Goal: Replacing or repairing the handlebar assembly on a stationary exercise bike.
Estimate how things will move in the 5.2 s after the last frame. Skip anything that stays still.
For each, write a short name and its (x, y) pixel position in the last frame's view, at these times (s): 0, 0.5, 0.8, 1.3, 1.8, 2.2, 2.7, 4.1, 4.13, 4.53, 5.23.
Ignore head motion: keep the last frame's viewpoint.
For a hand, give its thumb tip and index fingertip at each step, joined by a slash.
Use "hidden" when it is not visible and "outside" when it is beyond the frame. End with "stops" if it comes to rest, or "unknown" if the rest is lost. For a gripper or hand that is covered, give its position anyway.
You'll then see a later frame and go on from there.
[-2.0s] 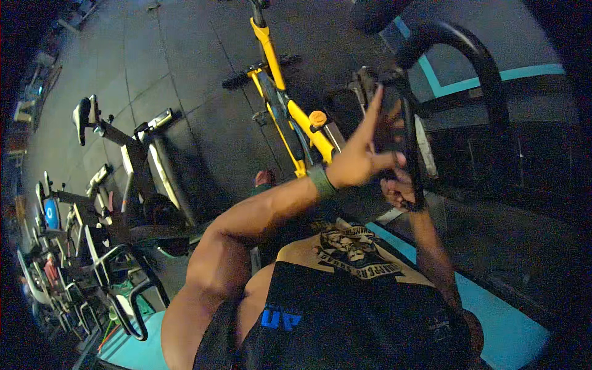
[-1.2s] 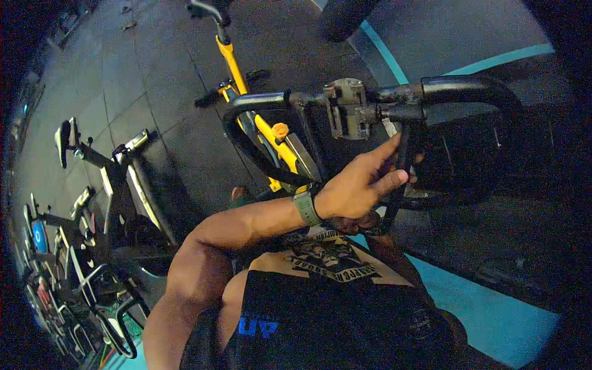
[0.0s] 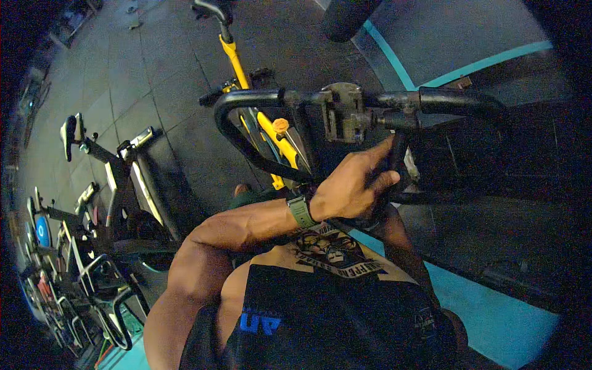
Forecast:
black exercise bike handlebar assembly: (353, 131) (362, 135) (371, 141) (345, 100) (341, 103) (338, 114) (342, 128) (313, 182) (314, 179) (335, 157) (331, 123)
left hand: (396, 178)/(391, 140) (394, 181)/(392, 148) (395, 193)/(401, 164) (376, 155)/(384, 129) (365, 152)/(368, 133) (342, 154)/(346, 134) (320, 146)/(301, 84) (323, 227)/(315, 195) (326, 223)/(317, 190) (344, 186)/(328, 157) (339, 144)/(321, 117)
right hand: (364, 190)/(353, 178) (470, 184)/(457, 136) (503, 193)/(485, 165) (486, 137)/(473, 129) (465, 118)/(452, 112) (459, 125)/(448, 122) (461, 150)/(451, 146) (453, 209)/(452, 203) (457, 202)/(453, 198) (461, 172)/(456, 165) (457, 128)/(449, 121)

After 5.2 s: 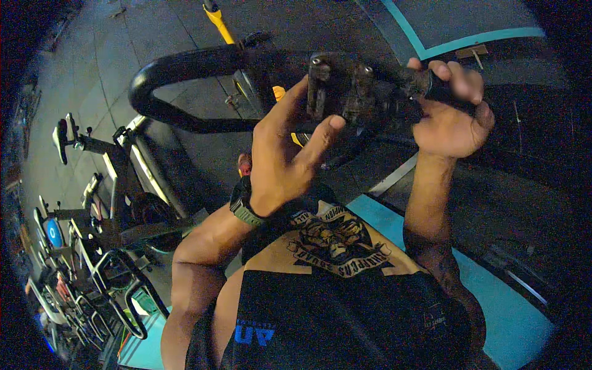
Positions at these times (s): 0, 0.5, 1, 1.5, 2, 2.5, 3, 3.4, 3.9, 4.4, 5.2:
black exercise bike handlebar assembly: (328, 97) (314, 76) (307, 72) (306, 76) (317, 88) (319, 94) (323, 109) (318, 104) (323, 108) (312, 102) (307, 95)
left hand: (339, 124)/(316, 89) (315, 110)/(299, 81) (325, 108)/(310, 84) (324, 96)/(290, 64) (327, 101)/(292, 72) (332, 110)/(298, 79) (352, 119)/(357, 99) (353, 124)/(358, 96) (360, 126)/(364, 99) (332, 100)/(336, 85) (331, 98)/(337, 76)
right hand: (487, 112)/(479, 102) (482, 97)/(474, 86) (484, 105)/(475, 93) (485, 119)/(461, 71) (383, 122)/(392, 102) (404, 138)/(397, 112) (448, 158)/(424, 113) (461, 199)/(433, 127) (465, 99)/(458, 77) (426, 163)/(439, 135) (408, 160)/(422, 136)

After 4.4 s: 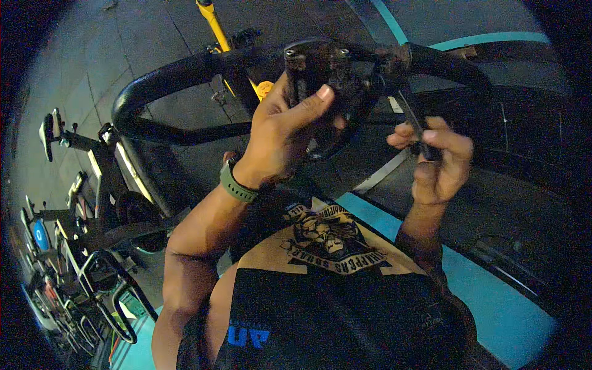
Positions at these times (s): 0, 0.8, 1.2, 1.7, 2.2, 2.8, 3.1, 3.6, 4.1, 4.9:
black exercise bike handlebar assembly: (310, 92) (304, 87) (311, 95) (318, 108) (321, 100) (314, 94) (313, 89) (317, 90) (321, 94) (321, 100)
left hand: (331, 91)/(333, 78) (330, 89)/(334, 69) (351, 101)/(351, 76) (360, 117)/(354, 92) (353, 110)/(350, 84) (349, 100)/(347, 79) (350, 100)/(351, 79) (329, 98)/(333, 81) (328, 102)/(331, 87) (321, 108)/(327, 90)
right hand: (421, 154)/(433, 128) (402, 152)/(415, 128) (451, 118)/(457, 98) (457, 111)/(458, 95) (422, 183)/(426, 153) (397, 147)/(401, 139) (391, 136)/(405, 117) (372, 121)/(380, 102) (378, 119)/(393, 99) (380, 139)/(385, 116)

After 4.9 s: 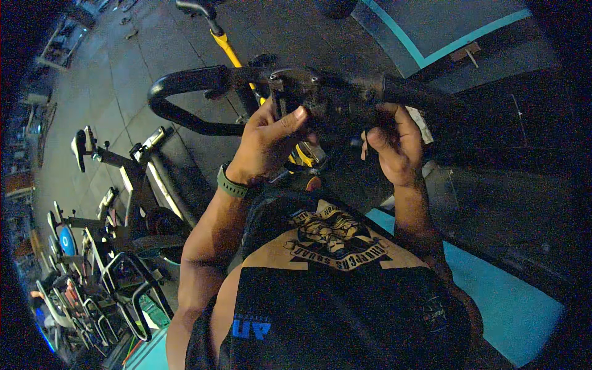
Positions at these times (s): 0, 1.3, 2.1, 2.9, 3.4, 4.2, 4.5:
black exercise bike handlebar assembly: (307, 105) (295, 110) (339, 114) (313, 128) (311, 129) (312, 135) (313, 134)
left hand: (303, 111)/(310, 96) (217, 48)/(253, 53) (277, 97)/(285, 93) (273, 110)/(280, 107) (275, 104)/(280, 101) (281, 105)/(284, 102) (276, 106)/(279, 99)
right hand: (369, 135)/(373, 114) (363, 115)/(341, 120) (400, 163)/(395, 126) (340, 173)/(346, 150) (328, 178)/(338, 163) (345, 188)/(341, 178) (343, 183)/(339, 169)

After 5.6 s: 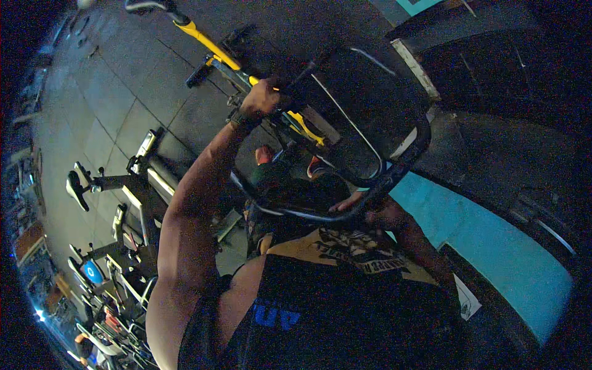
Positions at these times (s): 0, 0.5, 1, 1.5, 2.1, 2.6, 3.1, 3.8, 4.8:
black exercise bike handlebar assembly: (335, 139) (344, 142) (346, 148) (333, 141) (351, 149) (353, 147) (324, 107) (346, 155) (344, 156)
left hand: (285, 96)/(286, 86) (285, 94)/(285, 94) (291, 103)/(289, 94) (250, 145)/(240, 138) (262, 156)/(256, 145) (279, 180)/(274, 177) (243, 146)/(227, 142) (262, 195)/(260, 180) (286, 141)/(291, 136)
right hand: (367, 218)/(345, 205) (375, 226)/(349, 209) (393, 215)/(369, 196) (375, 157)/(365, 130) (394, 163)/(385, 135) (398, 156)/(396, 136) (376, 121)/(368, 105) (391, 168)/(389, 143) (381, 171)/(376, 137)

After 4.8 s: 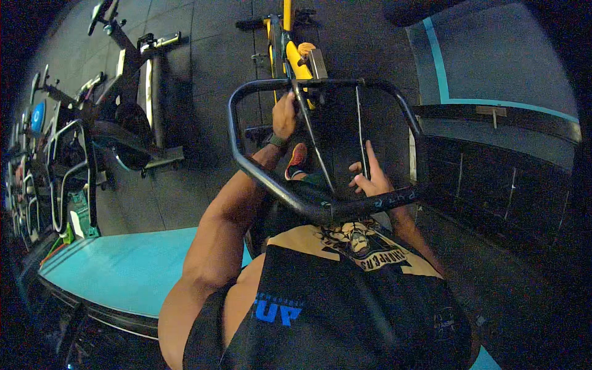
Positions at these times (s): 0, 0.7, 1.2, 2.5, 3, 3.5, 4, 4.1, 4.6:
left hand: (291, 97)/(296, 100) (278, 86)/(297, 89) (281, 81)/(288, 75) (277, 116)/(284, 119) (286, 111)/(292, 108) (294, 111)/(294, 99) (295, 106)/(291, 101) (301, 104)/(297, 103) (305, 104)/(300, 99)
right hand: (358, 174)/(370, 144) (356, 181)/(367, 147) (356, 180)/(366, 144) (358, 180)/(366, 143) (359, 178)/(369, 141) (362, 180)/(369, 142) stops

